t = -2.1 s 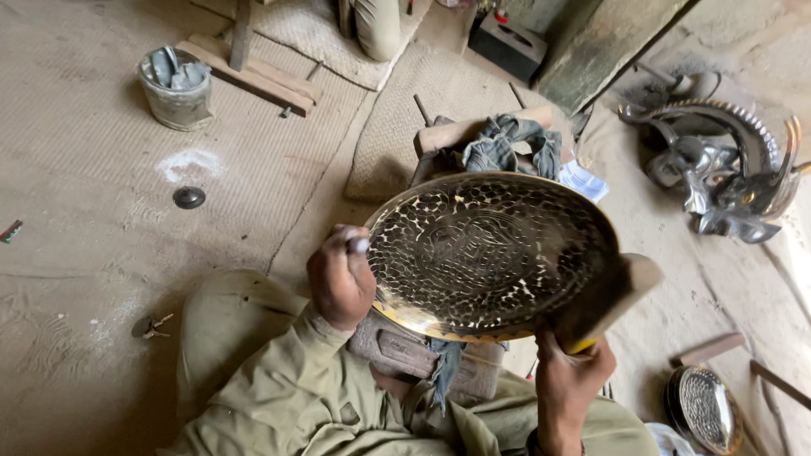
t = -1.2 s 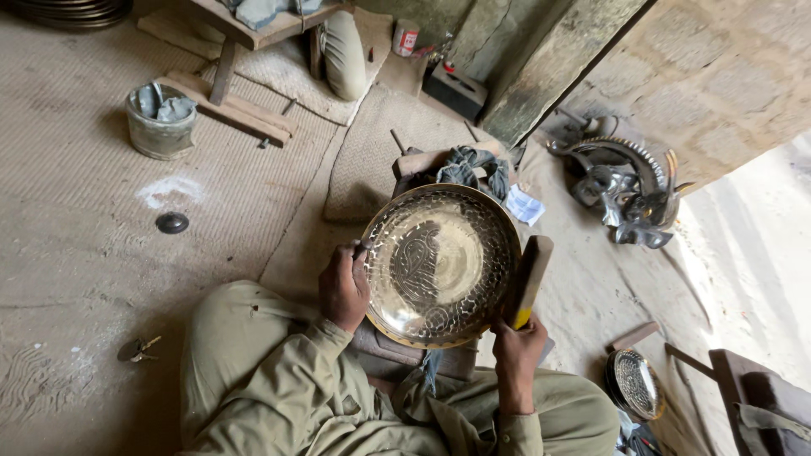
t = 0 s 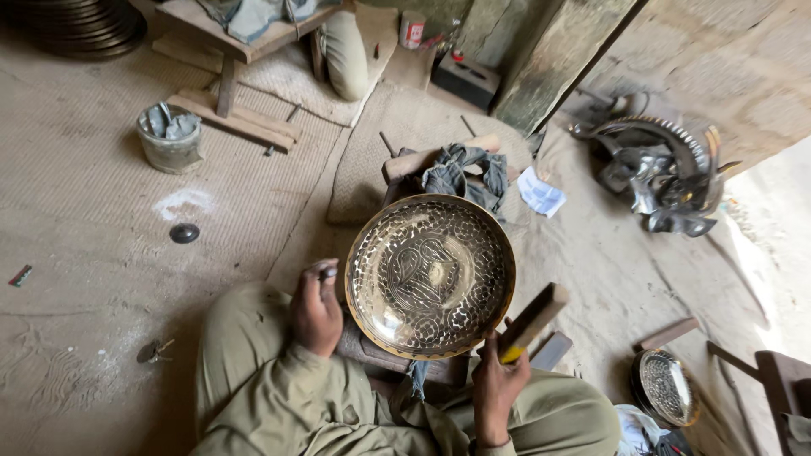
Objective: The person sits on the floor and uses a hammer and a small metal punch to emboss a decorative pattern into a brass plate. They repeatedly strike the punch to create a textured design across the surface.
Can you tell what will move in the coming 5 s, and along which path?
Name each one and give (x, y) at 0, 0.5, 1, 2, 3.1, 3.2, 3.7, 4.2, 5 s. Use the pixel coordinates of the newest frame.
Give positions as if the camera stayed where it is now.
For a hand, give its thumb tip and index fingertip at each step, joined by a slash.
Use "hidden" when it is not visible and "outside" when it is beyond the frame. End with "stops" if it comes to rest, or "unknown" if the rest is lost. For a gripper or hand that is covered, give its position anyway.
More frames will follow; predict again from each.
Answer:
engraved brass plate: (430, 276) (449, 263) (449, 263) (449, 263) (442, 262) (442, 260) (451, 249) stops
wooden hammer stick with yellow tape: (527, 328) (646, 353) (626, 334) (548, 310) (516, 302) (514, 299) (499, 306) (517, 291) (495, 276)
small metal punch: (327, 272) (258, 251) (269, 257) (292, 265) (340, 260) (357, 256) (415, 265) (443, 285) (457, 292)
left hand: (328, 274)/(330, 260) (257, 264)/(251, 252) (267, 271)/(259, 265) (287, 278)/(282, 274) (342, 267)/(343, 267) (362, 256)/(361, 251) (419, 264)/(412, 244) (454, 299)/(448, 282) (458, 306)/(452, 290)
right hand: (491, 334)/(499, 327) (590, 349)/(611, 341) (581, 342)/(595, 331) (521, 328)/(523, 329) (488, 326)/(492, 324) (481, 322)/(487, 315) (471, 328)/(485, 325) (501, 330)/(516, 312) (522, 294)/(519, 270)

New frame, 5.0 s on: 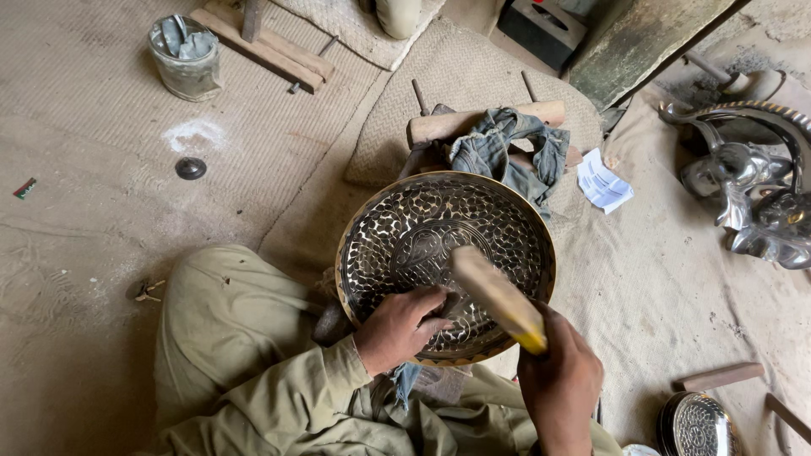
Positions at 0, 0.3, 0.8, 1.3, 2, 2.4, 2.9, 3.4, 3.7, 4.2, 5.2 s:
engraved brass plate: (445, 267) (445, 267) (445, 267) (445, 267) (445, 267) (447, 265) (454, 265) (462, 258) (459, 262) stops
wooden hammer stick with yellow tape: (504, 304) (484, 309) (523, 305) (520, 310) (526, 302) (584, 307) (568, 304) (612, 322) (586, 310) (508, 263) (473, 291)
small metal punch: (454, 308) (446, 309) (448, 304) (449, 303) (448, 304) (383, 283) (327, 237) (334, 254) (336, 270) (399, 287) (405, 284)
left hand: (451, 326)/(449, 304) (453, 327)/(449, 308) (449, 327)/(449, 304) (450, 323)/(451, 302) (449, 324)/(452, 300) (406, 284)/(400, 272) (340, 244)/(340, 226) (347, 261)/(348, 249) (343, 275)/(341, 264) (407, 310)/(406, 283) (411, 306)/(404, 288)
right hand: (533, 337)/(538, 306) (539, 344)/(538, 313) (544, 335)/(551, 316) (543, 340)/(545, 322) (542, 339)/(543, 331) (537, 325)/(546, 326) (525, 332)/(535, 327) (539, 325)/(550, 315) (538, 321)/(551, 312) (512, 327)/(523, 281) (515, 329)/(507, 284)

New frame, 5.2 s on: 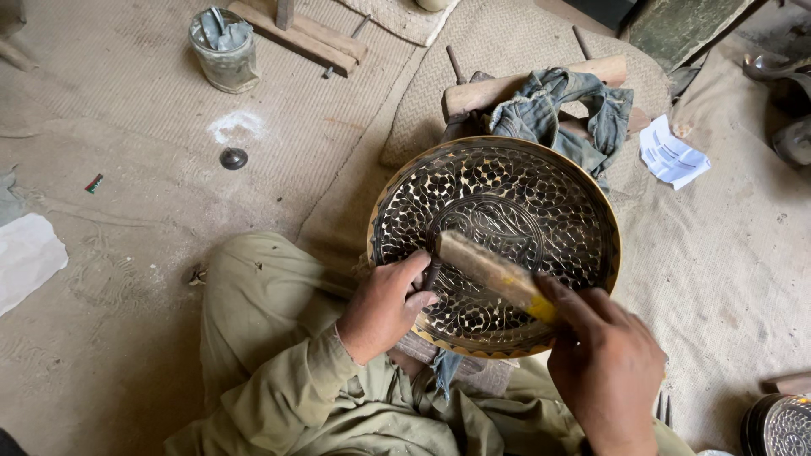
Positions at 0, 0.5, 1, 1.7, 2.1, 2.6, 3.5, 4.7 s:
wooden hammer stick with yellow tape: (504, 280) (511, 272) (497, 285) (507, 273) (490, 281) (491, 275) (508, 258) (487, 288)
left hand: (438, 297)/(429, 278) (434, 297)/(430, 267) (435, 299)/(430, 277) (429, 298)/(425, 272) (427, 293)/(413, 273) (423, 293)/(414, 270) (423, 296)/(419, 267) (424, 299)/(421, 273)
right hand: (554, 321)/(544, 271) (565, 320)/(556, 268) (555, 323)/(549, 275) (556, 329)/(554, 266) (551, 323)/(543, 271) (547, 325)/(534, 274) (552, 327)/(542, 273) (550, 328)/(537, 287)

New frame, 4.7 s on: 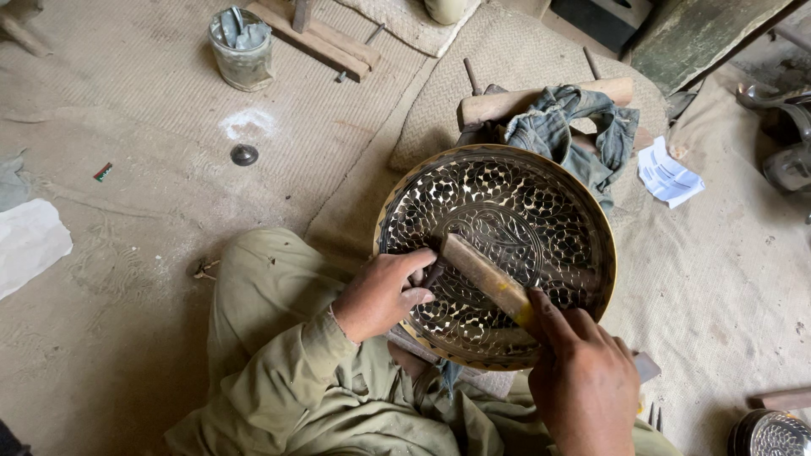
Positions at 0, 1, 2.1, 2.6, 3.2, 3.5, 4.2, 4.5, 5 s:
wooden hammer stick with yellow tape: (497, 286) (598, 293) (654, 279) (624, 292) (535, 258) (489, 274) (510, 270) (510, 270) (504, 280)
small metal punch: (432, 274) (401, 244) (384, 240) (419, 271) (447, 282) (444, 290) (453, 278) (453, 280) (447, 283)
left hand: (434, 296)/(432, 271) (417, 269)/(414, 252) (387, 252)/(384, 233) (397, 277)/(405, 261) (459, 310)/(446, 279) (462, 309)/(445, 290) (460, 303)/(452, 276) stops
right hand: (557, 327)/(545, 287) (571, 339)/(618, 297) (591, 288)/(613, 266) (579, 302)/(604, 286) (558, 319)/(571, 258) (548, 305)/(528, 256) (561, 317)/(549, 267) (564, 319)/(557, 266) (557, 315)/(545, 269)

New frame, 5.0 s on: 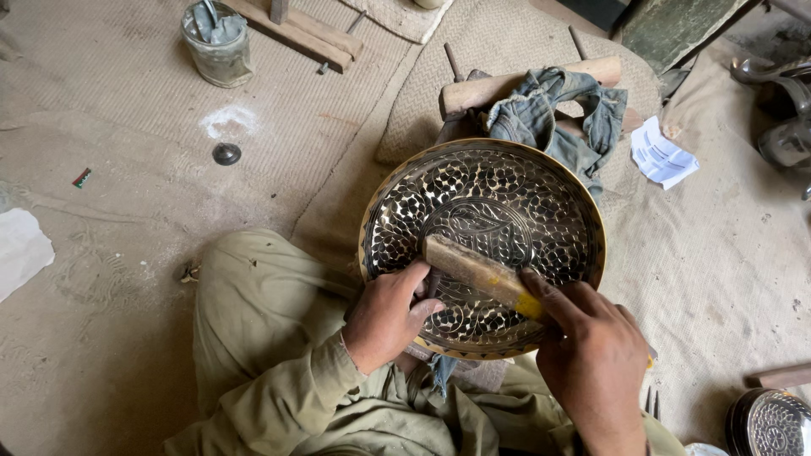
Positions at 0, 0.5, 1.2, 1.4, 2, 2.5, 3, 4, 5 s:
wooden hammer stick with yellow tape: (488, 279) (507, 256) (510, 254) (510, 253) (514, 257) (494, 285) (512, 272) (526, 264) (495, 281)
right hand: (543, 314)/(529, 267) (554, 311)/(541, 262) (550, 316)/(539, 262) (551, 313)/(541, 266) (557, 322)/(542, 271) (558, 324)/(538, 277) (570, 329)/(544, 281) (567, 322)/(574, 253) (554, 323)/(537, 272)

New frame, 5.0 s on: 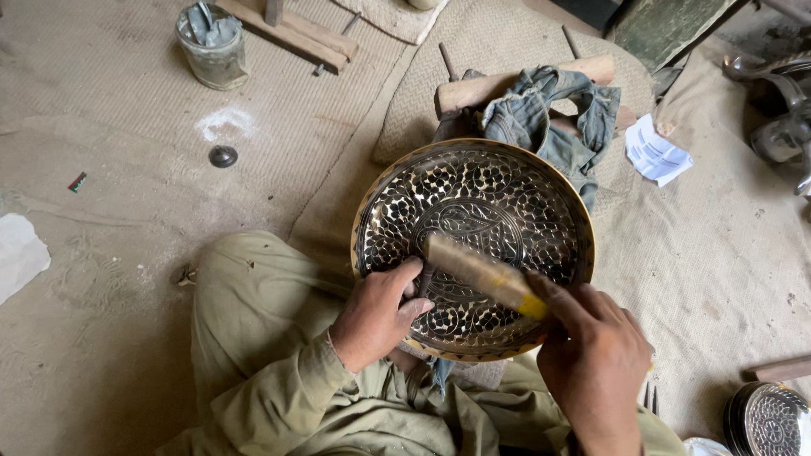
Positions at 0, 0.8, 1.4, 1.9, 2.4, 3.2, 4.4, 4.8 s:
wooden hammer stick with yellow tape: (492, 279) (507, 269) (510, 263) (637, 318) (615, 317) (570, 336) (642, 310) (636, 293)
small metal punch: (422, 281) (426, 281) (426, 279) (299, 163) (328, 185) (324, 178) (329, 232) (495, 247)
left hand: (432, 303)/(426, 277) (429, 306)/(421, 282) (430, 304)/(422, 280) (323, 169)/(312, 162) (340, 189)/(336, 179) (345, 191)/(335, 178) (348, 220)/(342, 213) (498, 273)/(504, 246)
right hand: (550, 320)/(533, 270) (561, 325)/(553, 264) (559, 325)/(542, 272) (576, 333)/(594, 321) (567, 326)/(561, 327) (559, 345)/(557, 329) (562, 346)/(574, 350) (577, 342)/(594, 331)

